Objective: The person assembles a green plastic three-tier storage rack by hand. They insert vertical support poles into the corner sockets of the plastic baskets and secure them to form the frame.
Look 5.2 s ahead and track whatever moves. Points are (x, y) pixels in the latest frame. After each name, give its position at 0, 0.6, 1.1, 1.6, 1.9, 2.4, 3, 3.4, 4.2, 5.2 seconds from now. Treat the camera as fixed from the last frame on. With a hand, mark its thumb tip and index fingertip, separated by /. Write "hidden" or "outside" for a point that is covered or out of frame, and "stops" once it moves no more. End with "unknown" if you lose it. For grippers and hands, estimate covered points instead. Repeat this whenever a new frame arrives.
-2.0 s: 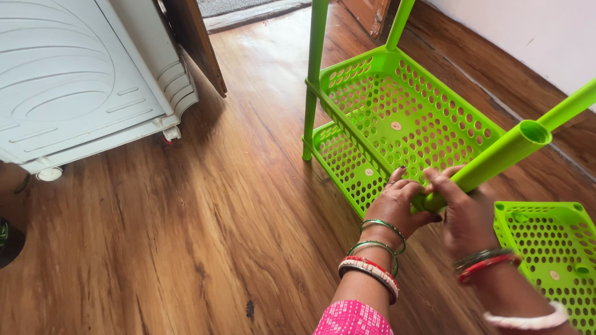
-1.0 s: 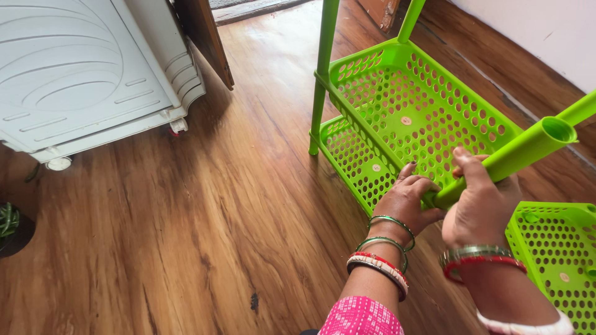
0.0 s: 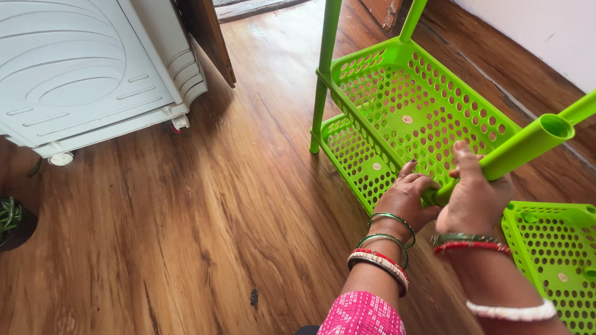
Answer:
left hand: (440, 212)/(435, 187) (448, 217)/(437, 188) (447, 215)/(437, 187) (448, 214)/(436, 184) (444, 213)/(436, 184) (450, 214)/(436, 181) (452, 202)/(450, 174) (451, 196)/(441, 179) (453, 195)/(446, 177) (449, 199)/(442, 176)
right hand: (457, 148)/(469, 158) (454, 163)/(462, 169) (447, 163)/(457, 168) (444, 169)/(451, 174) (443, 168)/(450, 171) (443, 190)/(443, 181) (460, 215)/(446, 181) (449, 210)/(441, 182) (449, 214)/(441, 185) (446, 215)/(439, 185)

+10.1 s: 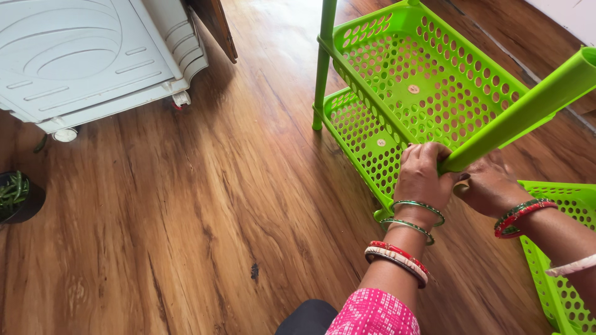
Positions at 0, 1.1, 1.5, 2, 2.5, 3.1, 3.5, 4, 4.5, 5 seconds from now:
green plastic support pole: (521, 114) (520, 119) (521, 108) (516, 102) (522, 103) (449, 83) (443, 95) (455, 101) (553, 142) outside
left hand: (462, 172)/(447, 154) (457, 177)/(452, 146) (463, 171)/(448, 152) (460, 175)/(450, 150) (466, 174)/(446, 156) (459, 147)/(437, 143) (453, 137)/(441, 149) (454, 148)/(443, 152) (511, 228)/(509, 193) outside/(592, 254)
right hand: (453, 192)/(446, 167) (457, 192)/(448, 154) (456, 192)/(449, 157) (456, 193)/(453, 150) (458, 192)/(449, 160) (451, 193)/(455, 148) (468, 178)/(454, 152) (474, 153)/(464, 149) (530, 237)/(524, 215) outside

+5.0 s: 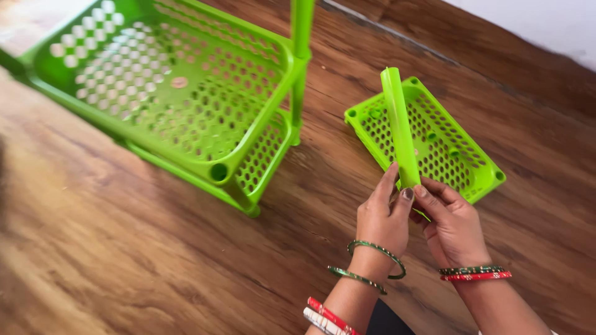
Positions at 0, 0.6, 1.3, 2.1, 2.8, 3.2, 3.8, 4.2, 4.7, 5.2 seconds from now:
green plastic support pole: (400, 128) (431, 159) (433, 157) (434, 149) hidden hidden (443, 160) stops
green plastic support pole: (302, 25) (302, 25) (302, 25) (302, 25) (302, 25) outside (276, 38) (266, 61) (270, 51) (268, 47)
green two-tier basket rack: (179, 85) (179, 85) (179, 85) (179, 85) (179, 85) (177, 76) (166, 78) (174, 83) stops
left hand: (409, 188)/(395, 161) (435, 178)/(417, 175) (428, 170)/(408, 169) (418, 152)/(408, 139) (320, 97)/(282, 52) (296, 101)/(284, 77) (242, 123)/(236, 130) (272, 146)/(254, 131) (276, 139)/(264, 127) (266, 141)/(258, 126)
right hand: (423, 191)/(419, 181) (435, 192)/(431, 190) (419, 188)/(425, 189) (412, 159)/(400, 156) (322, 17)/outside (294, 36)/(296, 19) (265, 114)/(271, 88) (244, 109)/(252, 97) (232, 99)/(250, 109) (231, 79)/(249, 91)

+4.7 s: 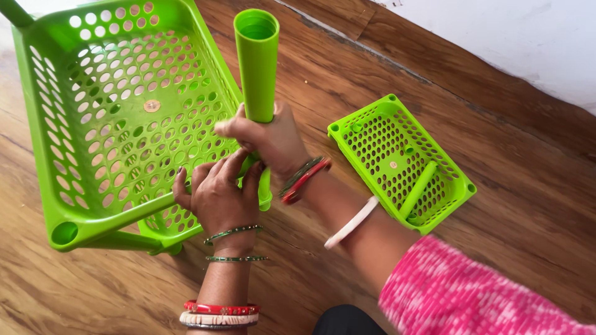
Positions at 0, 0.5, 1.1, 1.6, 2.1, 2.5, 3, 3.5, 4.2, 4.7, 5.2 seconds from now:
green plastic support pole: (258, 82) (256, 79) (253, 76) (257, 74) (255, 76) (259, 75) (258, 73) (264, 78) (268, 83) (272, 89) (263, 83)
left hand: (260, 162)/(247, 151) (249, 164)/(241, 150) (263, 166)/(245, 155) (248, 178)/(237, 162) (258, 170)/(240, 157) (240, 177)/(233, 162) (258, 172)/(245, 149) (246, 173)/(239, 161) (256, 170)/(248, 155) (262, 171)/(248, 155) (255, 175)/(245, 163)
right hand: (218, 126)/(236, 135) (217, 106)/(236, 117) (235, 147)/(251, 134) (228, 90)/(237, 111) (236, 148)/(249, 129) (219, 89)/(243, 109) (238, 137)/(251, 126) (219, 103)/(248, 112) (222, 118)/(244, 128) (238, 137)/(251, 133) (220, 106)/(258, 106)

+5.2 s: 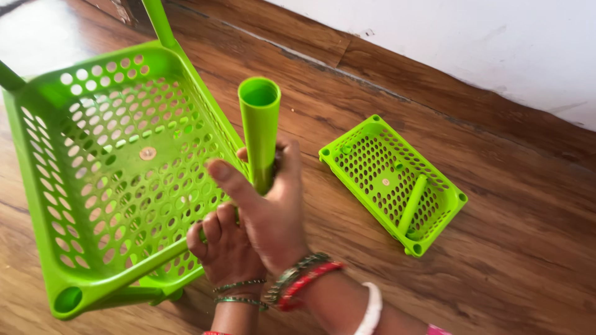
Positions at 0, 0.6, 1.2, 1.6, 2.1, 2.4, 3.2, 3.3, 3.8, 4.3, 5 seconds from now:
green plastic support pole: (260, 138) (266, 133) (268, 131) (264, 134) (265, 133) (260, 135) (266, 136) (266, 137) (255, 124) (228, 140) (276, 187)
green two-tier basket rack: (148, 155) (148, 156) (146, 153) (145, 156) (149, 155) (142, 155) (145, 156) (145, 158) (147, 149) (155, 138) (140, 146)
left hand: (253, 213)/(242, 203) (262, 209)/(247, 191) (253, 216)/(244, 208) (262, 208)/(248, 189) (249, 213)/(243, 202) (260, 208)/(245, 188) (262, 210)/(247, 190) (267, 207)/(245, 192) (275, 187)/(241, 199) (255, 210)/(249, 203) (254, 217)/(250, 204)
right hand: (219, 163)/(254, 155) (231, 176)/(251, 173) (218, 125)/(244, 152) (243, 177)/(253, 164) (226, 133)/(247, 154) (232, 172)/(245, 170) (226, 150)/(245, 157) (230, 175)/(244, 168) (229, 173)/(241, 168) (213, 181)/(242, 183) (232, 199)/(240, 184)

